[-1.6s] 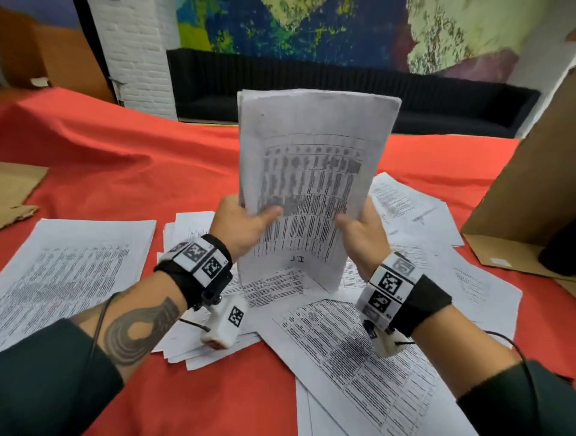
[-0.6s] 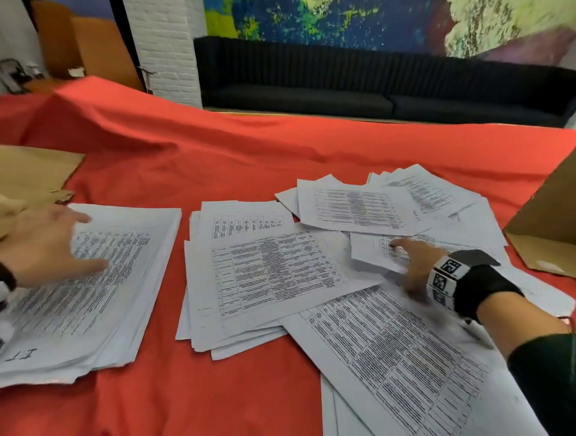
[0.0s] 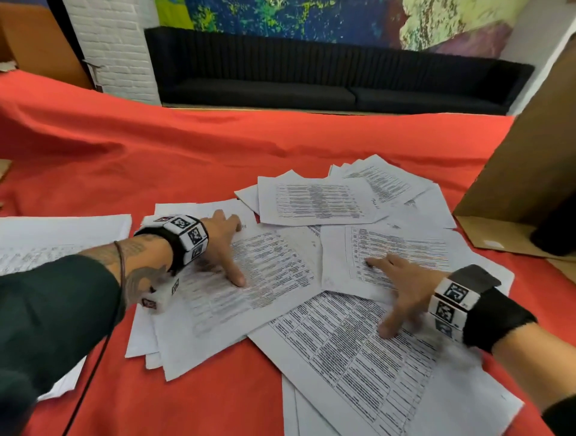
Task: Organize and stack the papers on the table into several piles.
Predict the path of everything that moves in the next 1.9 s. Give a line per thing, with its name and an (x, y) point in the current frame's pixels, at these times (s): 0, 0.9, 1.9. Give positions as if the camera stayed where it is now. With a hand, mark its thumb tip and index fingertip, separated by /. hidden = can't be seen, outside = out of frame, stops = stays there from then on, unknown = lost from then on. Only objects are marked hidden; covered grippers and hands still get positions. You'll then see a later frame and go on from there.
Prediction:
bunch of printed sheets with a torn corner: (392, 261) (370, 257) (371, 120)
left hand: (246, 288)/(239, 233) (240, 252)/(229, 245) (251, 204)/(239, 204)
right hand: (380, 341)/(365, 262) (395, 247)/(418, 222) (466, 48)/(475, 34)

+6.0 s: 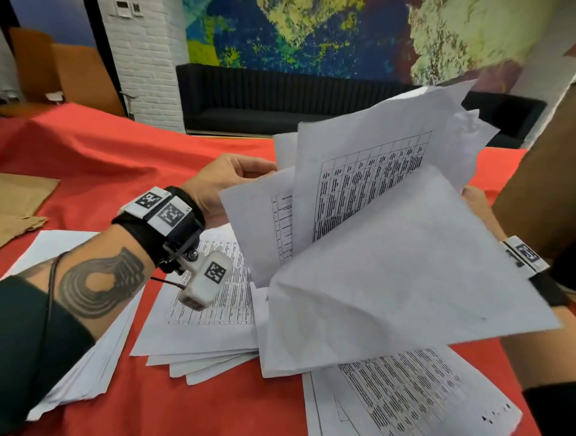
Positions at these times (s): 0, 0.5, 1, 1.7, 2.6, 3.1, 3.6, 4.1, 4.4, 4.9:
bunch of printed sheets with a torn corner: hidden hidden (340, 242) (355, 126) (318, 188) (340, 176) (347, 201) (342, 204) (342, 202) (342, 233)

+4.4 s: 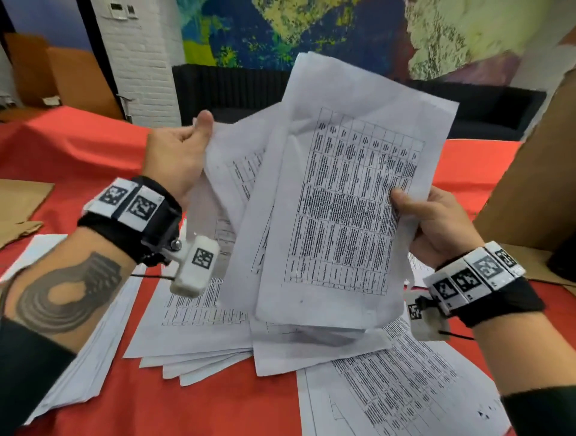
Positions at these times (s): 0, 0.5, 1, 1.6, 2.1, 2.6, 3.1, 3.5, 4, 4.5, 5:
bunch of printed sheets with a torn corner: (333, 198) (334, 229) (329, 250) (330, 233) (368, 185) (320, 236) (321, 276) (306, 317) (292, 344) (284, 340) (285, 316)
left hand: (213, 109)/(210, 156) (254, 198)/(250, 161) (281, 182)/(286, 190) (306, 133)/(302, 113) (254, 185)/(252, 181) (271, 126)/(262, 126) (258, 59)/(246, 56) (238, 197)/(214, 203) (183, 183)/(189, 214) (206, 308)/(208, 293) (214, 256)/(216, 243)
right hand: (391, 196)/(382, 186) (383, 205)/(377, 197) (376, 218)/(366, 207) (368, 205)/(366, 193) (411, 191)/(413, 179) (363, 222)/(358, 216) (367, 246)/(363, 241) (338, 289)/(337, 274) (320, 324)/(332, 288) (297, 326)/(318, 296) (305, 283)/(316, 257)

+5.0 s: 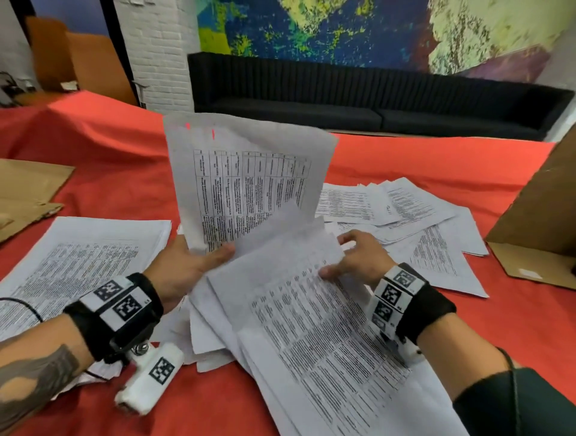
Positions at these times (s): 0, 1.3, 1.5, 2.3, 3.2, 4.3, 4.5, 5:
bunch of printed sheets with a torn corner: (301, 310) (218, 220) (206, 208) (350, 104) (337, 148) (330, 199) (323, 227) (324, 212)
right hand: (322, 277)/(334, 252) (313, 258)/(330, 250) (318, 248)/(323, 244) (398, 110)/(413, 91) (376, 155)/(391, 135) (390, 212)/(399, 193) (387, 218)/(397, 211) (385, 221)/(391, 203)

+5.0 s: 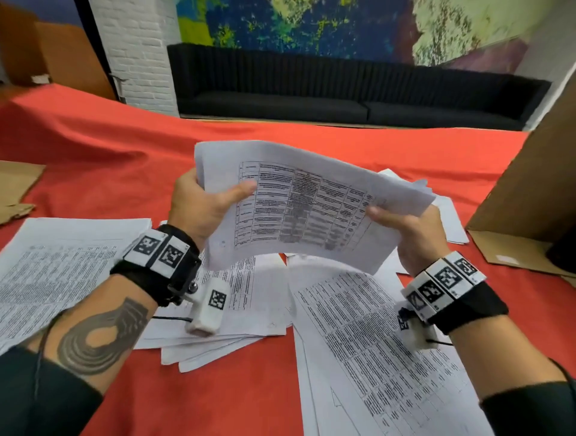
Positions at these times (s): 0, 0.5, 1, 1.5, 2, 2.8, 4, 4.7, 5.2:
bunch of printed sheets with a torn corner: (304, 205) (303, 202) (306, 188) (342, 141) (306, 141) (166, 156) (51, 268) stops
bunch of printed table sheets: (373, 346) (373, 346) (373, 346) (373, 346) (373, 346) (373, 346) (375, 169) (320, 214) (297, 184)
left hand: (250, 186)/(238, 175) (223, 169)/(225, 181) (269, 158)/(271, 168) (240, 123)/(232, 115) (270, 161)/(260, 145) (155, 161)/(147, 155) (340, 203)/(329, 186) (261, 190)/(269, 189) (275, 168)/(268, 173)
right hand: (365, 212)/(371, 194) (374, 200)/(384, 190) (375, 157)/(391, 116) (367, 131)/(379, 128) (346, 144)/(366, 129) (355, 255)/(370, 243) (434, 123)/(433, 113) (350, 183)/(357, 173) (332, 178)/(351, 154)

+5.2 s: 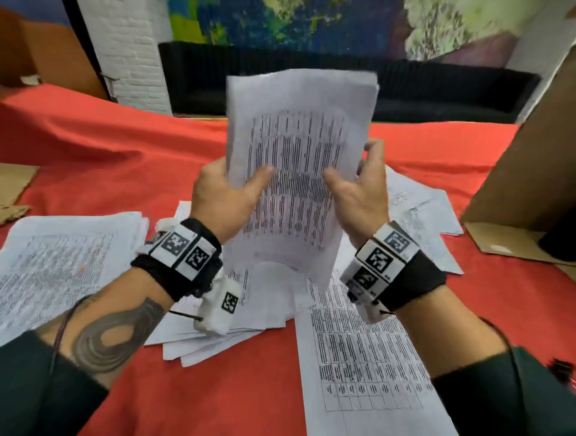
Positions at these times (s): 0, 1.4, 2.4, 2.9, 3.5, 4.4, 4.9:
bunch of printed table sheets: (295, 175) (320, 226) (289, 143) (286, 175) (220, 149) (49, 309) (21, 290)
fanned pile of printed sheets: (234, 310) (234, 310) (234, 310) (234, 310) (234, 310) (199, 273) (225, 227)
left hand: (272, 163)/(265, 168) (253, 183)/(256, 193) (262, 142)/(251, 130) (256, 177)/(248, 168) (196, 154)/(187, 159) (133, 262)/(117, 233) (237, 248)/(197, 230)
right hand: (329, 171)/(347, 147) (369, 151)/(360, 155) (340, 148)/(360, 129) (329, 172)/(340, 161) (304, 198)/(315, 189) (246, 272)/(266, 251) (275, 246)/(282, 223)

